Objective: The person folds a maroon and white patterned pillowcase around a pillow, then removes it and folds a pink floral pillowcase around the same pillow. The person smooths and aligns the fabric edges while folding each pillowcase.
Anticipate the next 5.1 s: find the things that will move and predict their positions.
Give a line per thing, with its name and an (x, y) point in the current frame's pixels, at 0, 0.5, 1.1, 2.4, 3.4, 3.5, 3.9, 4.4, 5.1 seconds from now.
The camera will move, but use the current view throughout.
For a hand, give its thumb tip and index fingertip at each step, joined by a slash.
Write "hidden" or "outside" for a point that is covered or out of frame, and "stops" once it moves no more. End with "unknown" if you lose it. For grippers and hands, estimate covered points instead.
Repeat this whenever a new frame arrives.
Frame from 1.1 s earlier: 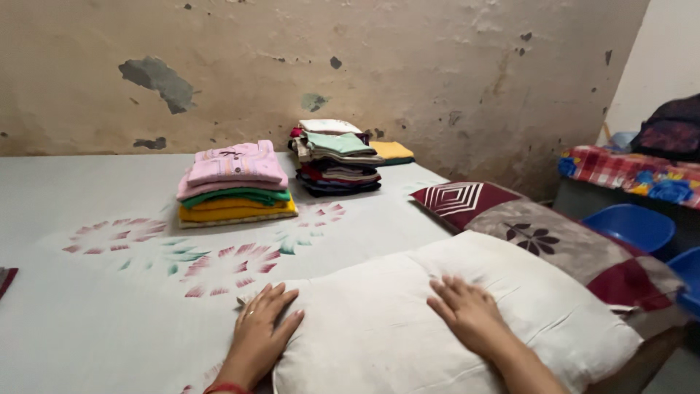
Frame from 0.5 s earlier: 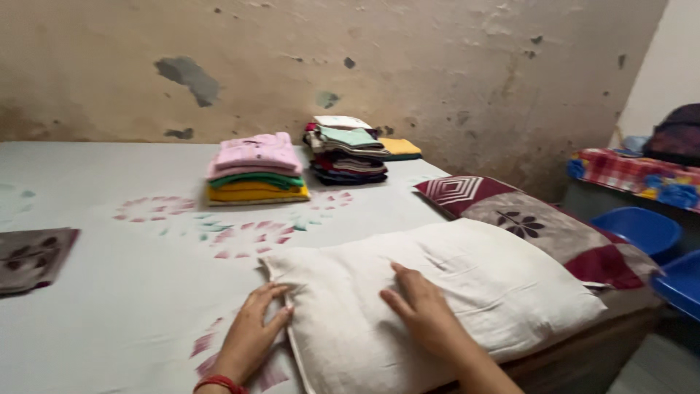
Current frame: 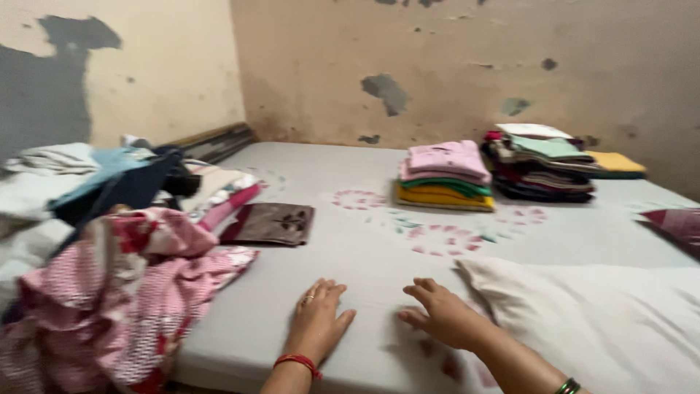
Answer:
maroon and grey patterned pillowcase: (271, 224) (271, 224) (271, 224) (293, 244) (337, 276) (338, 276) (332, 277) (277, 277) (279, 280)
pink floral and zigzag cloth: (120, 293) (68, 284) (63, 271) (58, 274) (88, 282) stops
left hand: (353, 311)/(344, 286) (173, 279)/(163, 262) (161, 273)/(156, 254) (178, 279)/(173, 269) (385, 303)/(383, 286) (369, 294)/(373, 284) (338, 264)/(338, 271) (160, 291)/(164, 296) (200, 309)/(173, 279)
right hand: (402, 315)/(406, 290) (317, 291)/(319, 269) (279, 262)/(288, 249) (312, 270)/(323, 252) (415, 302)/(412, 297) (414, 304)/(410, 298) (410, 304)/(406, 298) (411, 304)/(407, 298) (326, 301)/(327, 287)

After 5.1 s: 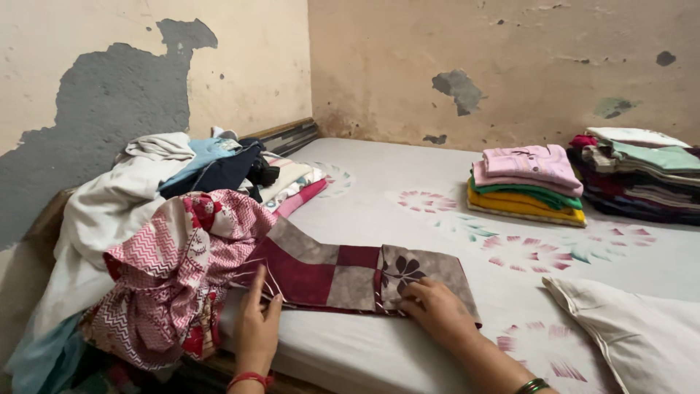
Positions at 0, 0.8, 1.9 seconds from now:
maroon and grey patterned pillowcase: (350, 277) (389, 283) (396, 307)
left hand: (281, 296)/(260, 265) (254, 286)/(242, 267) (288, 319)/(290, 297)
right hand: (401, 307)/(403, 292) (584, 329)/(596, 291) (561, 388)/(555, 376)

